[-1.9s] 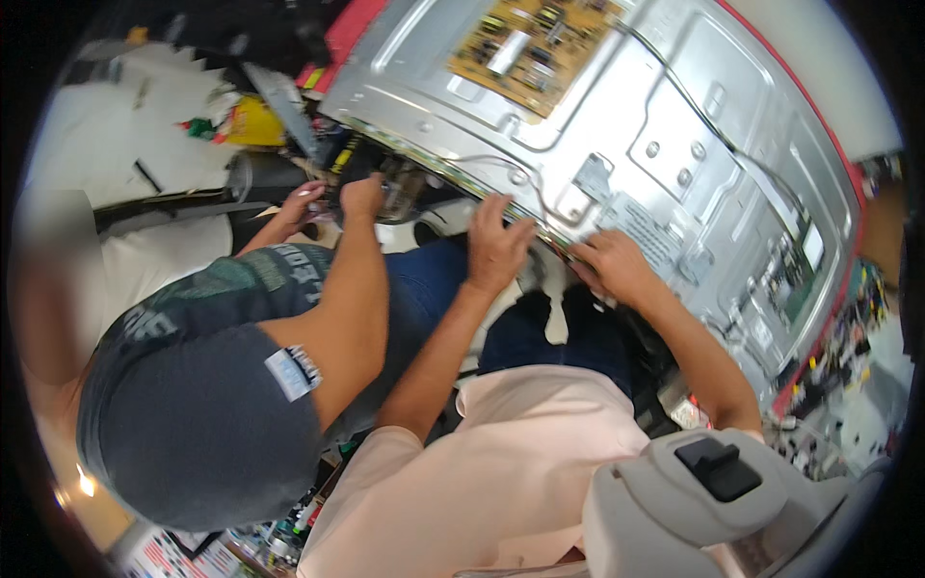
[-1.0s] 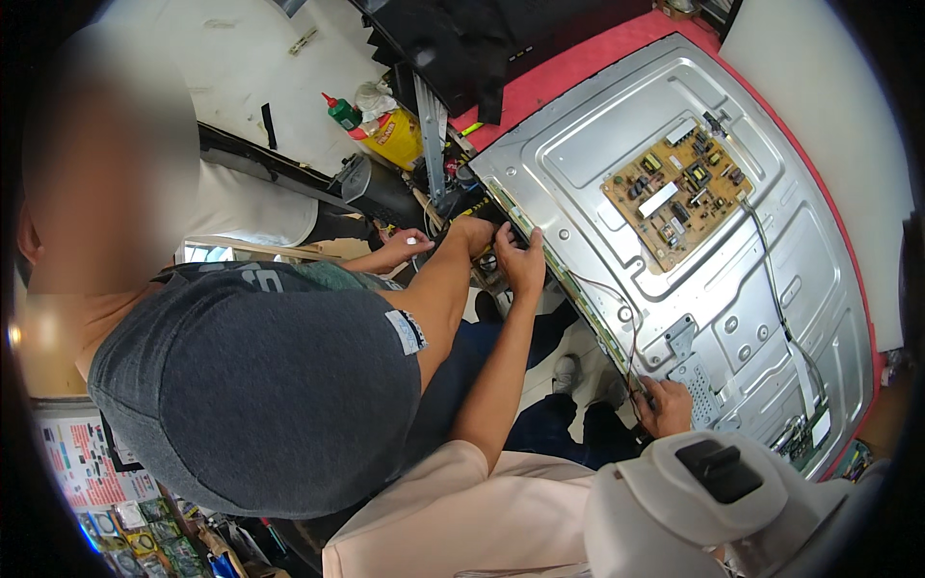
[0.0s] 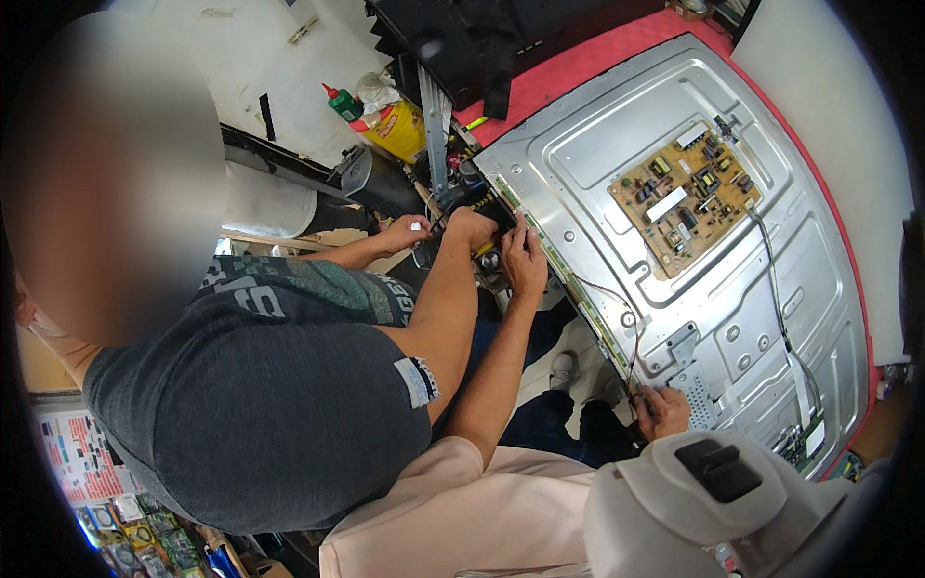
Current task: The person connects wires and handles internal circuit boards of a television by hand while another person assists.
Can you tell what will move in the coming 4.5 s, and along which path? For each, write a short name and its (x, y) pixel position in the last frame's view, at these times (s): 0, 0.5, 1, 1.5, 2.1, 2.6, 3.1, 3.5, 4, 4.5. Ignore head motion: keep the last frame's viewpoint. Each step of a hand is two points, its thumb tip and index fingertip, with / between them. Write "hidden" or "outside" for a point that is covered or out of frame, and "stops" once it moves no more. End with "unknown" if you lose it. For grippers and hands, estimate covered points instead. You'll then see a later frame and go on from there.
small circuit board: hidden hidden (579, 421) (622, 429) (635, 437) (625, 434) (617, 432) (641, 437) (645, 433) (652, 445)
black sleeved wire harness: hidden (682, 473) (682, 473) (668, 458) (665, 455) (679, 432) (695, 472) (690, 467) (684, 460) (684, 459)
left hand: (533, 231)/(519, 213) (562, 303)/(528, 281) (597, 422)/(598, 413) (630, 431)/(638, 412) (644, 436)/(648, 427) (680, 423)/(690, 409) (628, 436)/(630, 426) (645, 442)/(649, 419) (650, 434)/(653, 419) (654, 433)/(664, 438)
right hand: (641, 400)/(643, 389) (626, 408)/(641, 386) (623, 481)/(636, 471) (658, 498)/(671, 490) (673, 471)/(680, 462) (680, 458)/(686, 454) (671, 443)/(674, 427) (674, 438)/(663, 416) (674, 432)/(665, 425) (676, 424)/(665, 421)

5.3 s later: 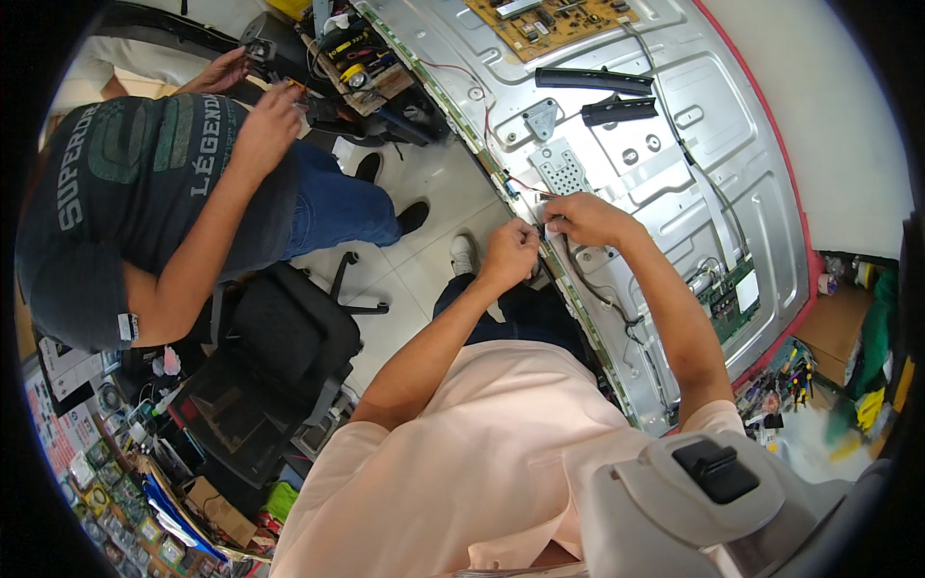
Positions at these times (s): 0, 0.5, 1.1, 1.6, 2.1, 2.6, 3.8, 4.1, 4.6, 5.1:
small circuit board: hidden hidden (509, 253) hidden hidden hidden (525, 234) stops
left hand: (537, 235)/(536, 239) (481, 225)/(481, 241) (512, 254)/(510, 250) (514, 253)/(521, 253) (517, 243)/(521, 242) (534, 239)/(537, 226) (538, 243)/(528, 222) (534, 241)/(529, 221) (533, 236)/(534, 223) (532, 234)/(534, 223)
right hand: (553, 229)/(548, 223) (551, 230)/(548, 224) (554, 238)/(552, 212) (570, 221)/(570, 205) (559, 240)/(550, 223) (555, 225)/(553, 220) (552, 228)/(550, 221) stops

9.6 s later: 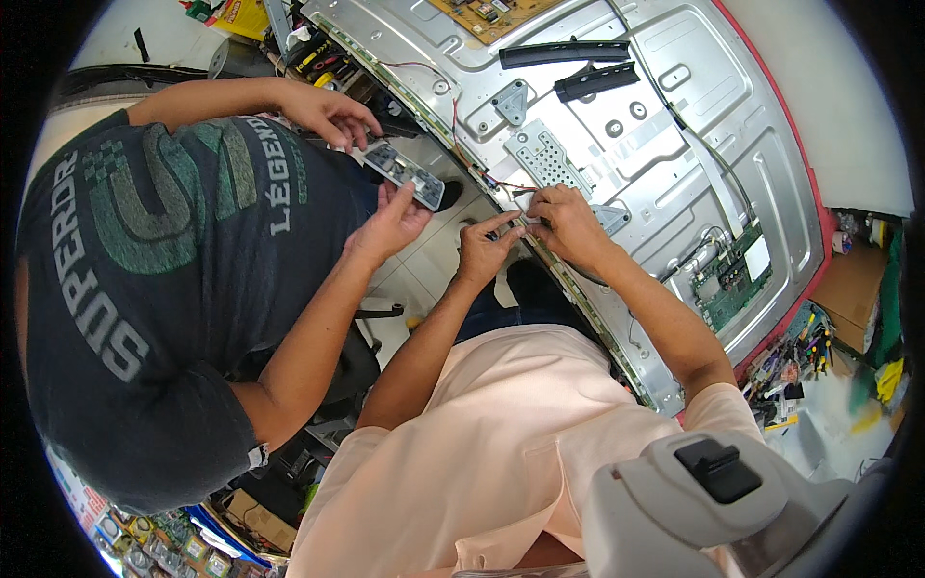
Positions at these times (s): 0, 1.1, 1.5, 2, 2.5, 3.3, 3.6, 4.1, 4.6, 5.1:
small circuit board: (499, 231) (490, 228) (499, 236) (495, 244) (493, 251) hidden hidden hidden hidden hidden
black sleeved wire harness: (585, 273) (545, 221) (541, 211) (541, 209) (558, 247) stops
small piece of black tape: hidden hidden hidden hidden (516, 245) (550, 292) hidden hidden hidden hidden
left hand: (522, 231)/(518, 214) (510, 222)/(506, 207) (518, 236)/(515, 215) (484, 211)/(497, 201) (504, 247)/(503, 216) (474, 252)/(483, 230) (476, 232)/(483, 218) (497, 237)/(504, 223) (511, 248)/(517, 233) (500, 265)/(495, 251)
right hand: (534, 230)/(533, 220) (552, 231)/(550, 219) (545, 245)/(546, 227) (541, 240)/(539, 221) (517, 251)/(516, 243) (557, 301)/(559, 302) (593, 417)/(592, 418) (562, 557)/(560, 552) (564, 535)/(555, 535) (604, 552)/(603, 552)

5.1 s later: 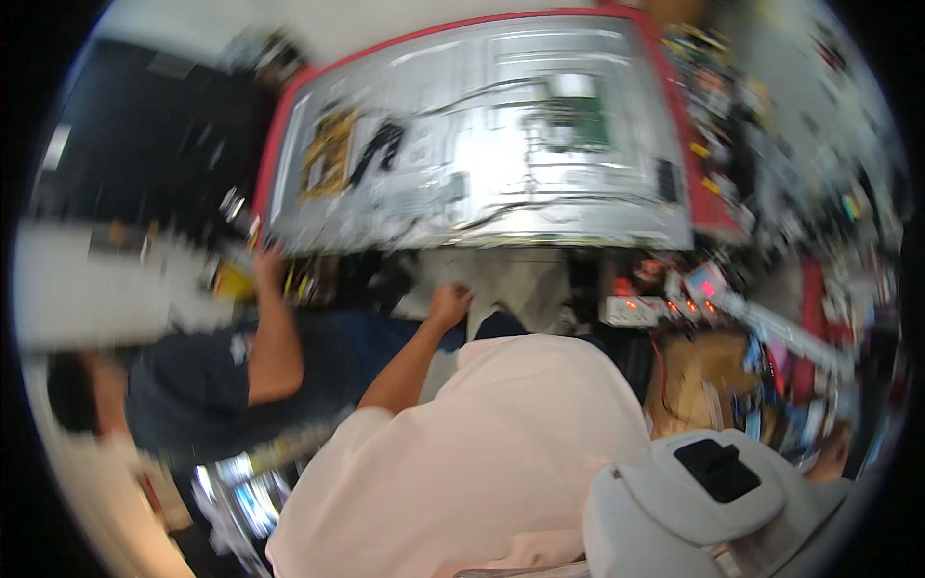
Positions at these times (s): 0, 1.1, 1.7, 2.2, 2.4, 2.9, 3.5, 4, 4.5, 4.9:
left hand: (471, 293)/(464, 291) (416, 257)/(413, 251) (410, 249)/(405, 243) (412, 248)/(411, 249) (418, 251)/(417, 254) (416, 265)/(419, 281) (406, 247)/(413, 263) (412, 245)/(417, 261) stops
right hand: (828, 411)/(829, 413) (417, 229)/(408, 232) (411, 229)/(407, 233) (411, 233)/(410, 233) (412, 233)/(410, 232) (409, 231)/(408, 233) (420, 228)/(408, 231) (409, 234)/(406, 232) stops

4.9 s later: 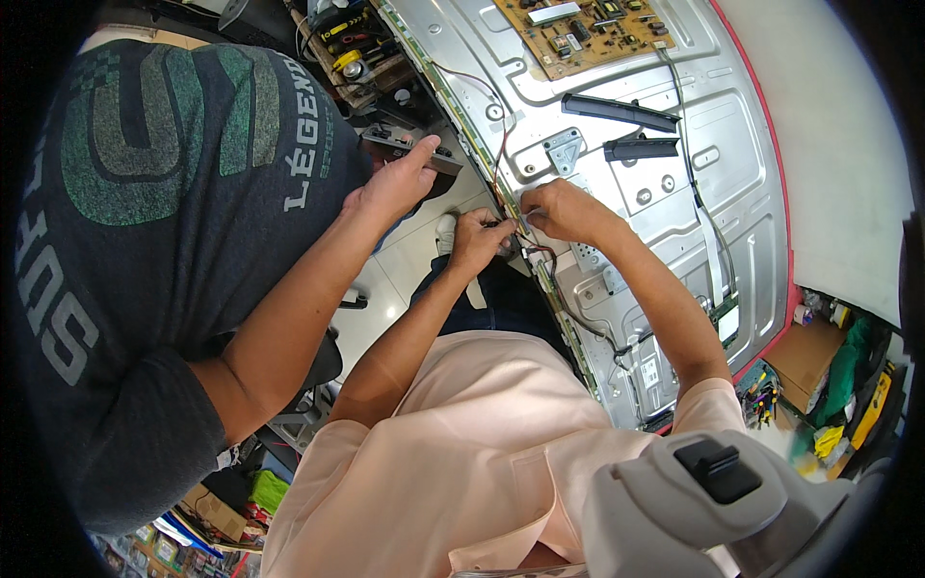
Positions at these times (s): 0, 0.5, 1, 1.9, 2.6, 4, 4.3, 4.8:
small circuit board: (497, 224) (497, 225) (498, 225) (495, 226) (497, 227) (514, 224) (518, 225) (502, 224)
left hand: (516, 221)/(508, 229) (515, 220)/(504, 234) (518, 221)/(506, 233) (515, 222)/(504, 233) (519, 223)/(506, 234) (518, 228)/(515, 217) (518, 230)/(514, 220) (514, 225)/(498, 206)

